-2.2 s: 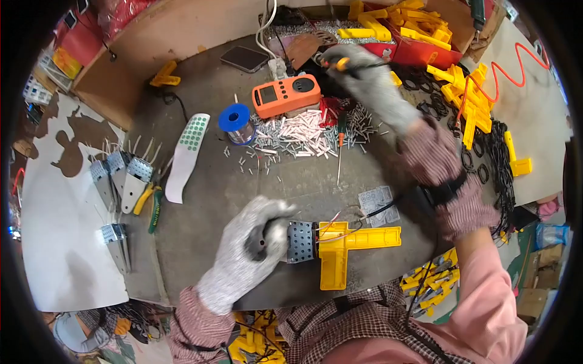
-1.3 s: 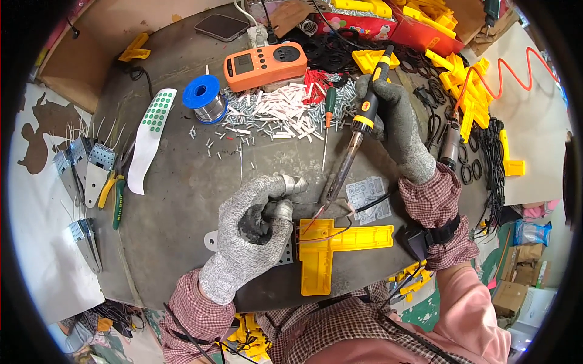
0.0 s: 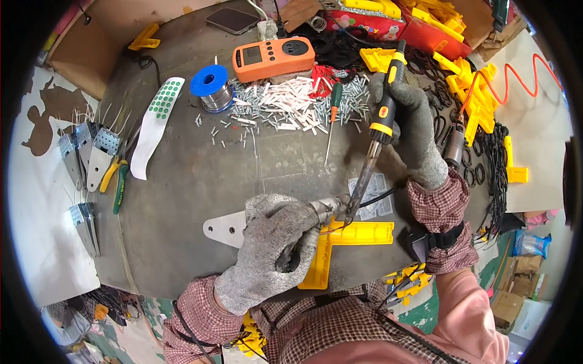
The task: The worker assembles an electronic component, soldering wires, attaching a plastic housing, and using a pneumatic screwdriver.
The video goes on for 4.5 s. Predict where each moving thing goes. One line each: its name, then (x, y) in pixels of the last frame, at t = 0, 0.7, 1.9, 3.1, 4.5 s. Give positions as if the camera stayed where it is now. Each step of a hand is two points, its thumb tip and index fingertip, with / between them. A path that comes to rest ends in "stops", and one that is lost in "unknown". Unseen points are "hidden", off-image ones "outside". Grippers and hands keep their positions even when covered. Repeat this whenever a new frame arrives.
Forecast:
black and yellow soldering iron: (383, 123) (371, 127) (366, 63) (323, 35) (323, 35)
yellow housing with metal heating plate: (319, 242) (319, 242) (319, 242) (321, 233) (291, 215)
left hand: (306, 227)/(320, 217) (307, 226)/(325, 203) (350, 223)/(347, 194) (301, 246)/(320, 222) (313, 255)/(308, 228)
right hand: (391, 79)/(377, 97) (374, 90)/(361, 106) (359, 63)/(367, 44) (349, 202)/(350, 209) (347, 100)/(332, 92)

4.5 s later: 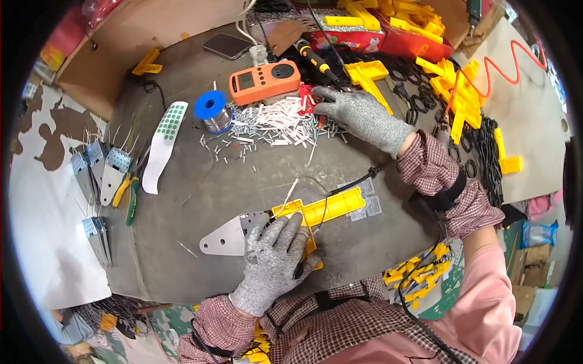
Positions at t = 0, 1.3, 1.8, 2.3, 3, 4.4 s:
yellow housing with metal heating plate: (287, 221) hidden (284, 229) (292, 224) (284, 228) (291, 233)
yellow plastic housing cover: (369, 80) (369, 80) (369, 80) (369, 80) (368, 78) (310, 234)
black power cord with plug: (408, 109) (408, 109) (409, 124) (409, 149) (400, 151) (400, 151)
left hand: (310, 256)/(303, 231) (330, 228)/(307, 199) (308, 257)/(301, 224) (294, 244)/(295, 224) (328, 275)/(306, 242) (334, 265)/(315, 209)
right hand: (331, 113)/(317, 108) (310, 221)/(306, 201) (372, 176)/(368, 155) (367, 210)/(357, 195) (363, 115)/(369, 103) (317, 188)/(327, 178)

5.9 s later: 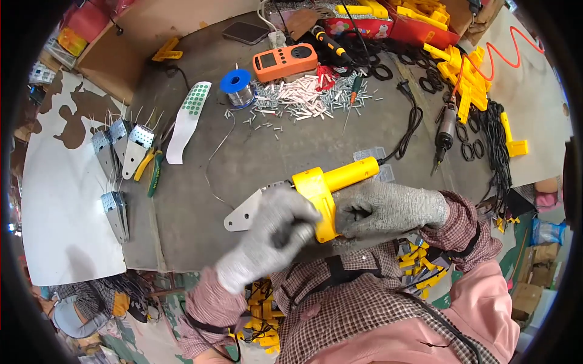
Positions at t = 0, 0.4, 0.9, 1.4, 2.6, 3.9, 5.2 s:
yellow housing with metal heating plate: (302, 196) (302, 195) (304, 195) (304, 194) (296, 193) (306, 206) (299, 210)
left hand: (301, 223)/(306, 210) (310, 256)/(320, 250) (311, 255)/(308, 233) (318, 256)/(311, 233) (318, 244)/(310, 203) (350, 165)/(349, 160) (297, 131)/(302, 121)
right hand: (348, 234)/(348, 227) (344, 217)/(346, 202) (338, 197)/(327, 169) (340, 194)/(330, 166) (334, 160)/(335, 151) (284, 97)/(277, 88) (369, 198)/(367, 191)

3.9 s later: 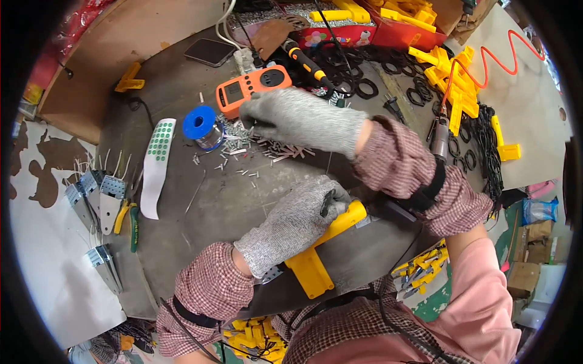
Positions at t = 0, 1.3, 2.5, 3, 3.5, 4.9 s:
yellow housing with metal heating plate: (296, 255) (289, 254) (300, 246) (291, 241) (287, 243) (296, 224)
yellow plastic housing cover: (310, 250) (308, 247) (319, 237) (316, 261) (319, 268) (319, 217)
silver pneumatic screwdriver: (440, 141) (440, 141) (441, 136) (442, 211) (409, 201) (295, 359)
left hand: (340, 208)/(339, 200) (279, 170)/(283, 157) (325, 245)/(315, 204) (355, 223)/(345, 196) (352, 228)/(343, 204) (357, 222)/(344, 206)
right hand: (260, 133)/(251, 122) (361, 235)/(360, 231) (440, 138)/(450, 120) (472, 202)/(443, 159) (368, 238)/(359, 204) outside

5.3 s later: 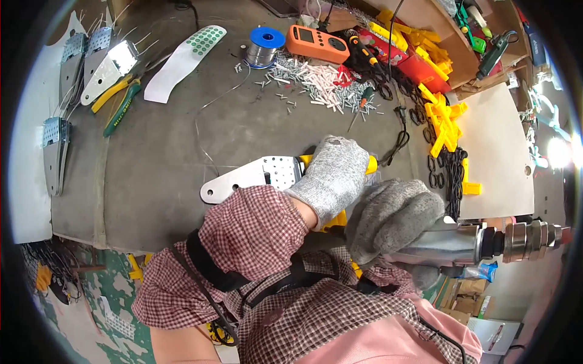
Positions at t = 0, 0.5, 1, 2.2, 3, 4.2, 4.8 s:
yellow housing with metal heating plate: (302, 171) (303, 176) (298, 173) (318, 208) (292, 173) (316, 180) (318, 178)
yellow plastic housing cover: (328, 175) (331, 178) (328, 177) (329, 210) (280, 178) (302, 182) (313, 186)
silver pneumatic screwdriver: (433, 243) (433, 240) (455, 221) (451, 166) stops
left hand: (363, 175)/(351, 167) (360, 180)/(349, 165) (357, 175)/(353, 149) (358, 188)/(350, 169) (332, 113)/(331, 102) (325, 162)/(318, 160) (319, 207)/(323, 163)
right hand: (437, 300)/(417, 253) (447, 292)/(436, 249) (457, 262)/(442, 223) (414, 105)/(418, 100) (372, 119)/(375, 120) (340, 187)/(336, 177) (337, 192)/(331, 179)

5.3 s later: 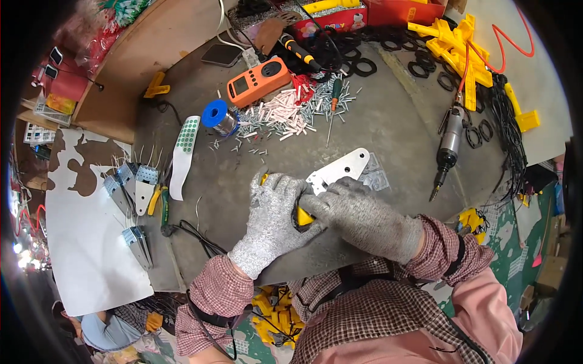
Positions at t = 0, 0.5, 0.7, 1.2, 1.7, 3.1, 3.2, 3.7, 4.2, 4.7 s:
yellow housing with metal heating plate: (307, 204) (305, 203) (311, 202) (317, 204) (318, 205) (318, 204) (316, 205) (311, 214) (311, 238) (312, 233)
yellow plastic housing cover: (302, 215) (298, 216) (304, 213) (312, 215) (312, 216) (308, 208) (307, 210) (303, 220) (302, 248) (303, 244)
silver pneumatic screwdriver: (449, 141) (449, 141) (453, 138) (388, 151) (387, 151) (374, 138) (368, 133) (358, 131) (377, 161) (373, 164)
left hand: (317, 221)/(304, 190) (317, 220)/(302, 194) (323, 213)/(306, 190) (329, 215)/(311, 190) (328, 216)/(312, 190) (311, 198)/(306, 191) (313, 200)/(307, 188) (324, 228)/(310, 174) (287, 265)/(264, 245) (286, 263)/(265, 246)
right hand: (326, 215)/(307, 196) (333, 225)/(324, 199) (450, 140)/(469, 118) (408, 130)/(381, 121) (397, 138)/(387, 125) (386, 122)/(372, 115) (382, 120)/(364, 115) (368, 125)/(356, 108) (392, 150)/(383, 136) (393, 154)/(382, 143)

